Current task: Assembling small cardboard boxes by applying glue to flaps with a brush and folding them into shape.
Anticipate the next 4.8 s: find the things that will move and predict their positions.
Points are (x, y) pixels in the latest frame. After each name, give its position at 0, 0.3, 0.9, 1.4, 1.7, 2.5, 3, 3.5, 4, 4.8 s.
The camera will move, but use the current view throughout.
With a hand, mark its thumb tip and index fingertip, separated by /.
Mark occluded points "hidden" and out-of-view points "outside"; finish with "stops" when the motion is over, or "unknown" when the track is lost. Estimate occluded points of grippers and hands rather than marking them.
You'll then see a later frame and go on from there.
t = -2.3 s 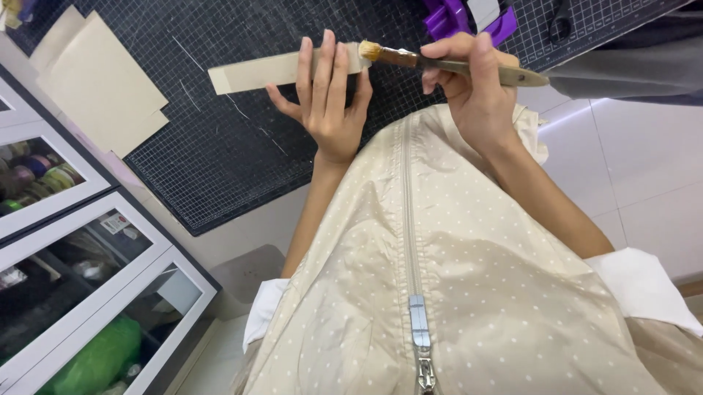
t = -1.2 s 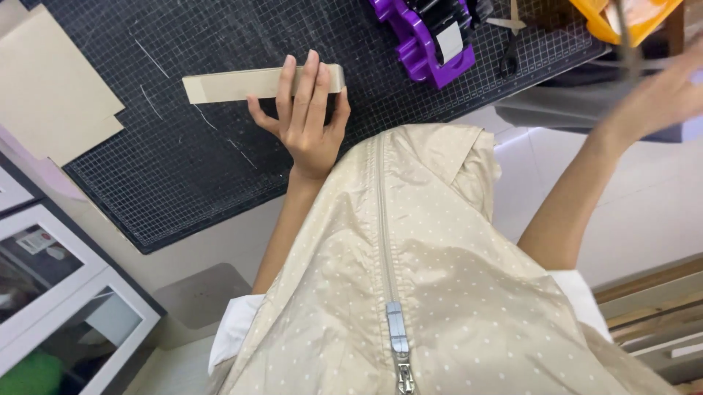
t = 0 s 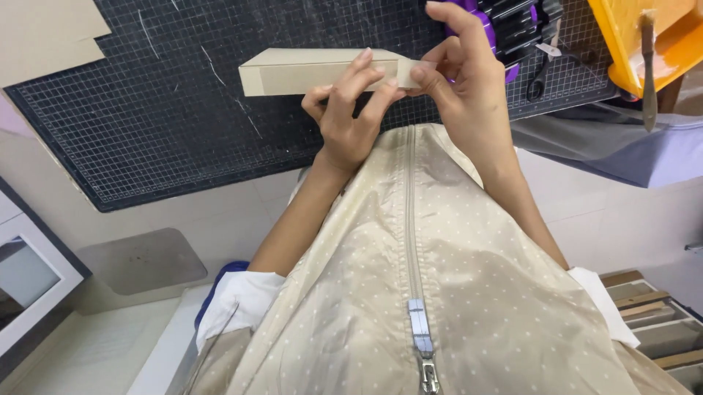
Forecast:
small beige cardboard box: (321, 72) (320, 71) (319, 77) (321, 73) (320, 72) (330, 78) (333, 82) (330, 73) (350, 44) (381, 76)
wooden-handled glue brush: (648, 68) (648, 68) (648, 68) (648, 68) (648, 68) hidden hidden hidden hidden outside
left hand: (401, 84)/(392, 82) (394, 80)/(399, 80) (389, 79)/(399, 83) (379, 83)/(385, 93) (396, 64)/(407, 60) (414, 66)/(415, 64) (415, 67)/(418, 72) (416, 58)/(417, 59) (358, 145)/(360, 124) (382, 100)/(407, 110)
right hand: (414, 65)/(430, 10) (409, 68)/(425, 17) (410, 61)/(429, 16) (384, 78)/(400, 61) (434, 13)/(422, 44) (424, 50)/(432, 89) (423, 58)/(408, 50) (413, 48)/(395, 39) (405, 39)/(409, 67) outside

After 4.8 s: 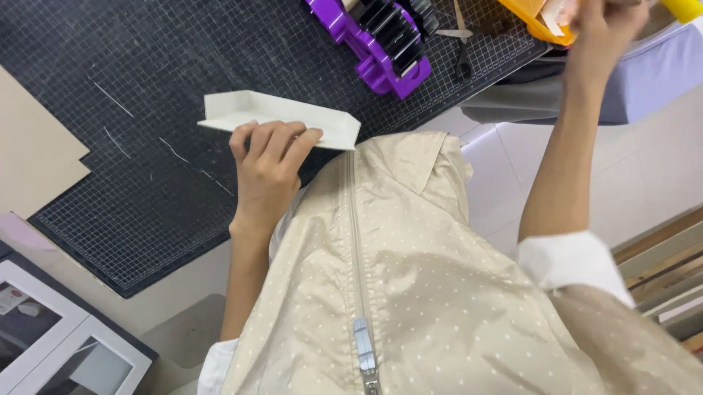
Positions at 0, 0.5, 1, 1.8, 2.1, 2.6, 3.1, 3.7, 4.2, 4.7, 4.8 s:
small beige cardboard box: (280, 116) (274, 122) (274, 125) (277, 120) (276, 120) (276, 122) (262, 128) (262, 126) (266, 126) (212, 152) (214, 148)
wooden-handled glue brush: (621, 3) (566, 34) (503, 70) (450, 110) (452, 119) (460, 87) (211, 114) (188, 105) (230, 57) (215, 61) (232, 59)
left hand: (289, 135)/(315, 136) (291, 139)/(313, 147) (295, 140)/(315, 150) (296, 131)/(318, 147) (295, 131)/(318, 146) (296, 133)/(317, 147) (299, 141)/(312, 147) (294, 135)/(307, 146) (294, 137)/(304, 148) (237, 132)/(243, 134) (248, 129)/(249, 127)
right hand: outside outside/(610, 11) (516, 54)/(514, 58) (430, 122)/(429, 121) (432, 126)/(430, 124) (441, 89)/(440, 90) (224, 111)/(226, 110) (197, 103)/(201, 105) (222, 52)/(224, 49) (236, 53)/(232, 72) (239, 53)/(246, 75)

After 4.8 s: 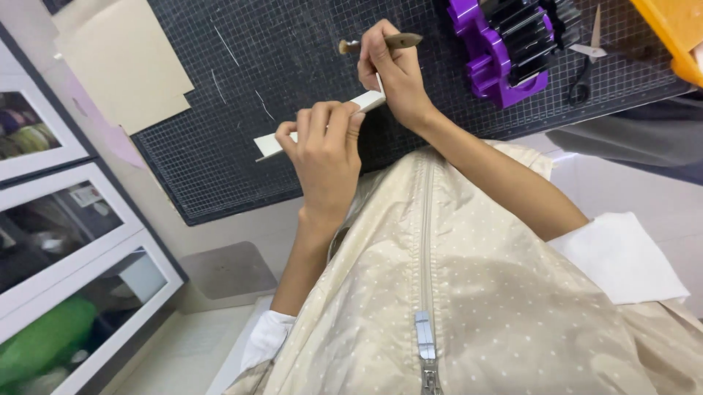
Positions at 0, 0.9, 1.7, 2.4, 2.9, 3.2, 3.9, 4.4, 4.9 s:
small beige cardboard box: (321, 121) (334, 131) (332, 128) (327, 135) (327, 133) stops
wooden-handled glue brush: (379, 44) (377, 69) (372, 60) outside (577, 63) (470, 79) (471, 82) (475, 90) outside
left hand: (360, 110)/(358, 109) (380, 105)/(382, 94) (374, 103)/(380, 96) (374, 109)/(377, 111) (374, 112)/(371, 117) (372, 112)/(375, 117) (372, 111)/(374, 119) (371, 109)/(373, 118) (371, 109)/(374, 102)
right hand: (372, 35)/(368, 57) (368, 65)/(370, 85) (371, 64)/(367, 74) outside (604, 49)/(590, 51) (463, 78)/(448, 82) (458, 82)/(447, 89) (461, 88)/(449, 95) outside

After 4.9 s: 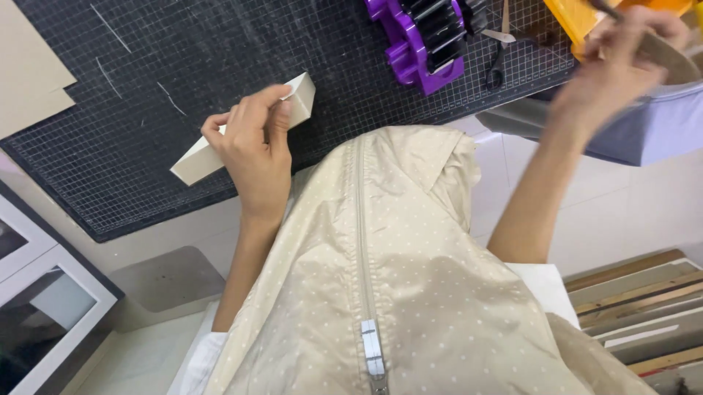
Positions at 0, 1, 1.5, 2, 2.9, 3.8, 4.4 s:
small beige cardboard box: (244, 129) (239, 136) (239, 136) (241, 127) (232, 125) (226, 141) (227, 139)
wooden-handled glue brush: (643, 38) (571, 62) stops
piece of masking tape: hidden (445, 71) (266, 53) (286, 49) hidden hidden hidden
left hand: (285, 101)/(291, 93) (289, 124)/(299, 104) (291, 118)/(300, 103) (294, 110)/(295, 97) (285, 107)/(296, 96) (273, 137)/(295, 115) (273, 134)/(293, 122)
right hand: (632, 15)/(636, 18) (437, 71)/(453, 81) (280, 63)/(276, 56) (288, 60)/(296, 55) (304, 37)/(311, 31) (312, 116)/(309, 40) (314, 113)/(313, 42)

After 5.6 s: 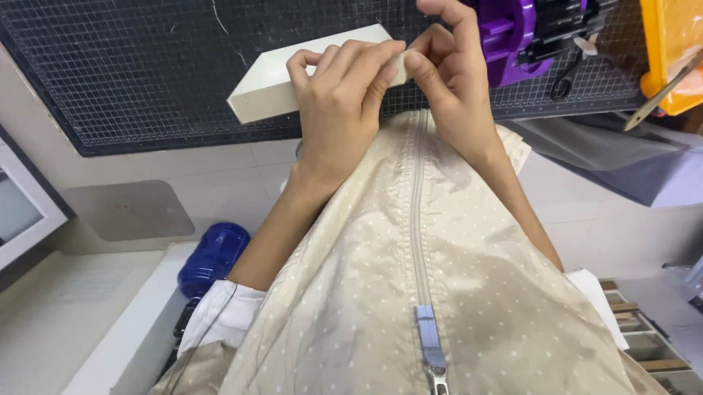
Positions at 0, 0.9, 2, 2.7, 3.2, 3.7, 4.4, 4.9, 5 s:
small beige cardboard box: (310, 75) (324, 68) (323, 66) (360, 62) (369, 17) (376, 9) (390, 16) (399, 15) (401, 16)
piece of masking tape: hidden hidden (400, 58) (391, 66) outside outside outside outside outside
piece of masking tape: hidden hidden hidden hidden (557, 57) (557, 57) (561, 12) (519, 24) (515, 23)
left hand: (394, 62)/(400, 46) (403, 58)/(407, 60) (399, 49)/(390, 29) (317, 86)/(351, 103) (362, 37)/outside (422, 84)/(446, 69) (457, 66)/(471, 56) (456, 58)/(472, 48) (459, 56)/(474, 48)
right hand: (408, 52)/(424, 8) (414, 52)/(400, 77) (406, 37)/(386, 47) unknown

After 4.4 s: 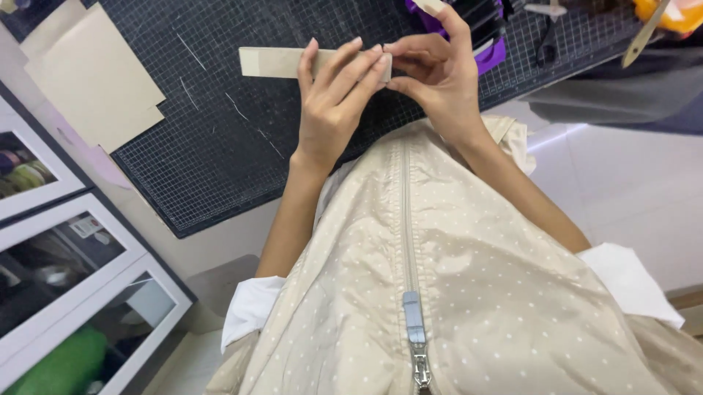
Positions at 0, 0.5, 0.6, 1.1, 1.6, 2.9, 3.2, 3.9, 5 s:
small beige cardboard box: (312, 64) (317, 60) (318, 60) (323, 85) (323, 83) (321, 87) stops
piece of masking tape: (249, 61) (256, 55) (257, 55) (271, 107) (273, 105) (271, 109) stops
piece of masking tape: (431, 5) (411, 27) (406, 28) (397, 29) (386, 36) (384, 41) (384, 54) (394, 54) (386, 58)
left hand: (382, 76)/(385, 65) (382, 71)/(385, 59) (382, 69)/(387, 59) (385, 71)/(385, 53) (383, 67)/(382, 50) (385, 69)/(382, 53) (385, 72)/(383, 60) (383, 70)/(382, 55) (386, 74)/(386, 63)
right hand: (389, 84)/(431, 11) (388, 79)/(423, 32) (390, 77)/(419, 35) (389, 70)/(410, 33) (388, 65)/(402, 38) (389, 70)/(400, 41) (391, 70)/(397, 50) (390, 71)/(404, 49) (388, 75)/(400, 55)

